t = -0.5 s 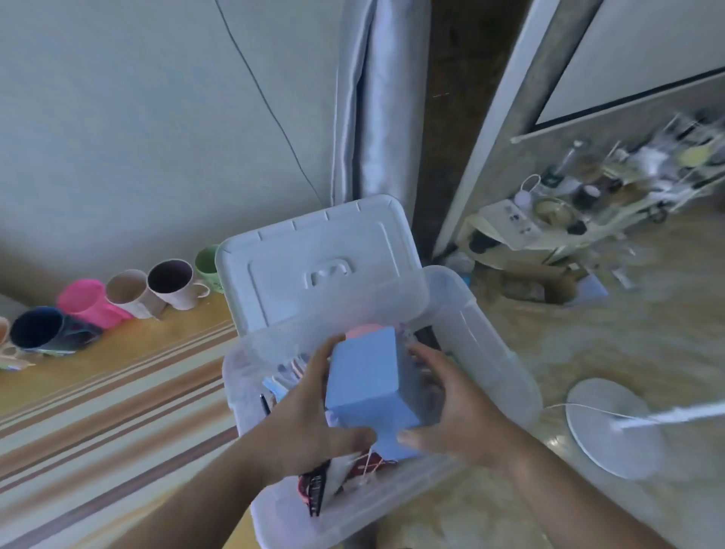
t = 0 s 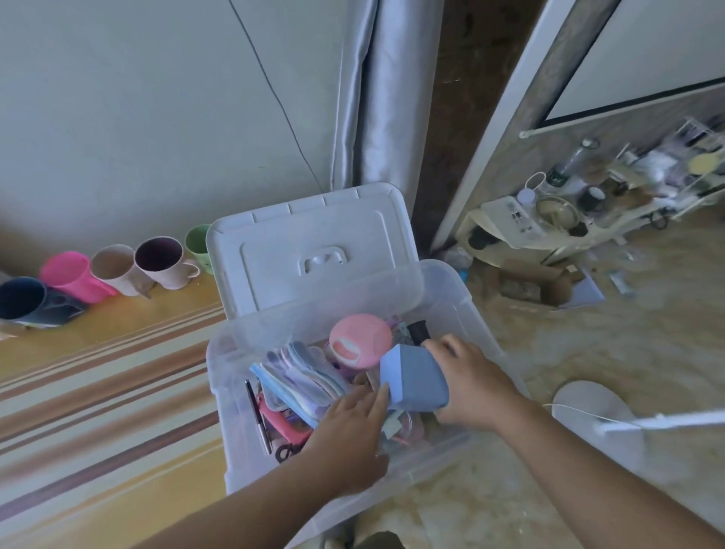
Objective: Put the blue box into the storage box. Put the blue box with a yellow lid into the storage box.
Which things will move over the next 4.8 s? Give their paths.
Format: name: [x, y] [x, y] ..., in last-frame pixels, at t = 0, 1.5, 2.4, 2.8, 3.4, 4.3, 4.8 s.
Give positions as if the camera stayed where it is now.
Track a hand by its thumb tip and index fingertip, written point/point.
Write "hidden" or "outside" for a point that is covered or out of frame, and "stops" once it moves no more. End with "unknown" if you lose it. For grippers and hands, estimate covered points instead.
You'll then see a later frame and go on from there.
blue rectangular box: [415, 377] [438, 343] stops
light blue container with yellow circle on lid: hidden outside outside outside outside [108, 403] [350, 417]
left hand: [386, 446]/[387, 377] [137, 436]/[134, 392] outside outside outside outside [296, 460]/[277, 380]
right hand: [434, 414]/[424, 347] [234, 414]/[232, 374] outside outside outside [30, 523]/outside [367, 492]/[323, 378]

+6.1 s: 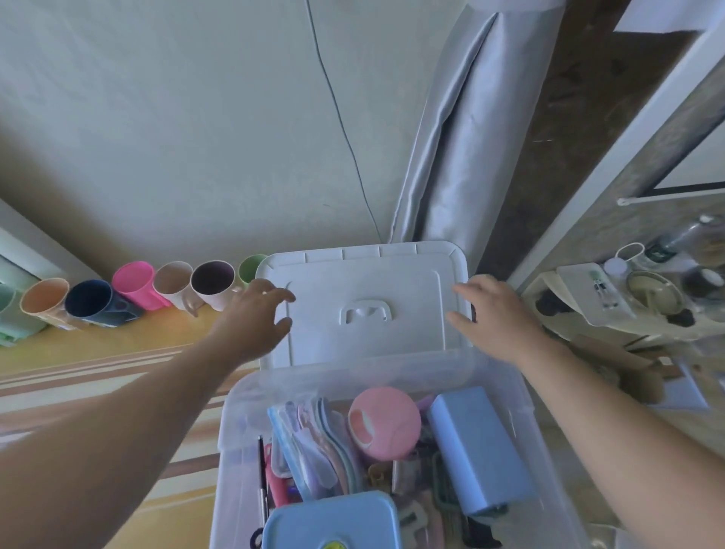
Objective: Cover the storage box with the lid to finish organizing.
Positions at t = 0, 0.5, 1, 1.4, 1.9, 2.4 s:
white storage box lid with handle: [365, 312] [368, 318] [375, 299] [386, 422] [386, 469] [391, 462]
left hand: [287, 321]/[292, 300] [276, 329]/[256, 308] [176, 282]/[219, 274] [212, 533]/[240, 453] outside/[276, 548] outside
right hand: [451, 315]/[456, 289] [449, 308]/[469, 279] [543, 270]/[515, 263] [554, 493]/[545, 399] outside/[539, 476] outside/[528, 485]

